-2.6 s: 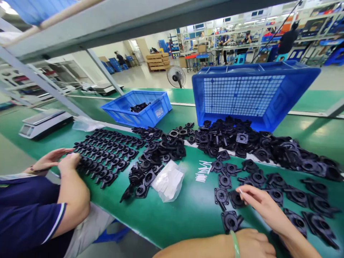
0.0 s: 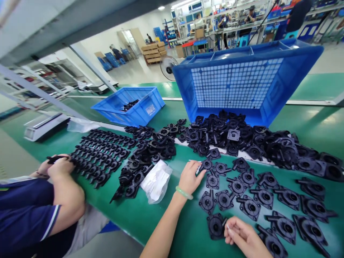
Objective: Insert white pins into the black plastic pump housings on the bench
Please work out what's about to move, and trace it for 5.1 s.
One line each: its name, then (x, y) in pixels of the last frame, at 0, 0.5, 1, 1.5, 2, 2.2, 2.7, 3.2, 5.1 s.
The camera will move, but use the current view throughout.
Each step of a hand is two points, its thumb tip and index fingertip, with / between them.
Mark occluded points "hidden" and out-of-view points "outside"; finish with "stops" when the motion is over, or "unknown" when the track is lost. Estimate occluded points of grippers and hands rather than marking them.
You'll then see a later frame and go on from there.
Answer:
black plastic pump housing: (205, 166) (201, 163) (198, 170) (196, 170) (194, 173) (196, 175) (197, 177) (190, 183) (203, 175)
white pin: (228, 228) (219, 208) (210, 188) (196, 181) (198, 182) (199, 180) (200, 180) (197, 183) hidden
left hand: (205, 171)/(203, 166) (199, 162)/(198, 162) (185, 167)/(192, 169) (180, 167)/(191, 169) (184, 168)/(194, 169) (186, 169)/(194, 171) (188, 171)/(193, 174) (183, 176)/(187, 176) (202, 194)/(200, 173)

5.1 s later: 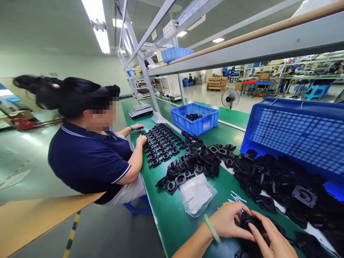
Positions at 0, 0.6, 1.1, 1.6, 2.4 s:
black plastic pump housing: (249, 222) (252, 227) (254, 230) (239, 228) (226, 238)
left hand: (260, 249)/(254, 218) (257, 242)/(252, 222) (237, 204)/(237, 197) (236, 205)/(235, 192) (236, 205)/(232, 191)
right hand: (253, 226)/(250, 215) (252, 228)/(251, 218) (253, 228)/(252, 216) (241, 232)/(237, 215) (232, 239)/(225, 226)

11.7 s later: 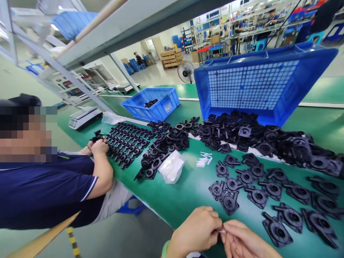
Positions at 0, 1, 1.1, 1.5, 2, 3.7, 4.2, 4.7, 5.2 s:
black plastic pump housing: (217, 189) (225, 178) (227, 181) (233, 186) (235, 187) hidden (234, 196) (236, 198) (233, 190)
white pin: hidden (234, 193) (235, 193) (236, 195) (236, 195) hidden hidden (239, 207) (239, 197)
left hand: (218, 237)/(214, 235) (223, 168)/(223, 175) (226, 170)/(225, 177) (231, 175)/(229, 183) (233, 178)/(230, 185) (227, 189)/(230, 188) (234, 192)/(230, 192) (236, 193)/(232, 193) (229, 184)/(226, 184)
right hand: (223, 223)/(222, 239) (236, 200)/(237, 219) (237, 200)/(238, 219) stops

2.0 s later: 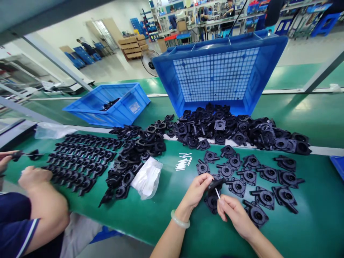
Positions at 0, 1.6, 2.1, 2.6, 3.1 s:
black plastic pump housing: (216, 186) hidden (214, 197) (217, 198) (214, 190)
white pin: (218, 193) hidden hidden (222, 204) (221, 195)
left hand: (213, 178)/(211, 184) (206, 194)/(212, 188) (214, 194)/(212, 192) (217, 194)/(213, 193) (208, 186)/(207, 185)

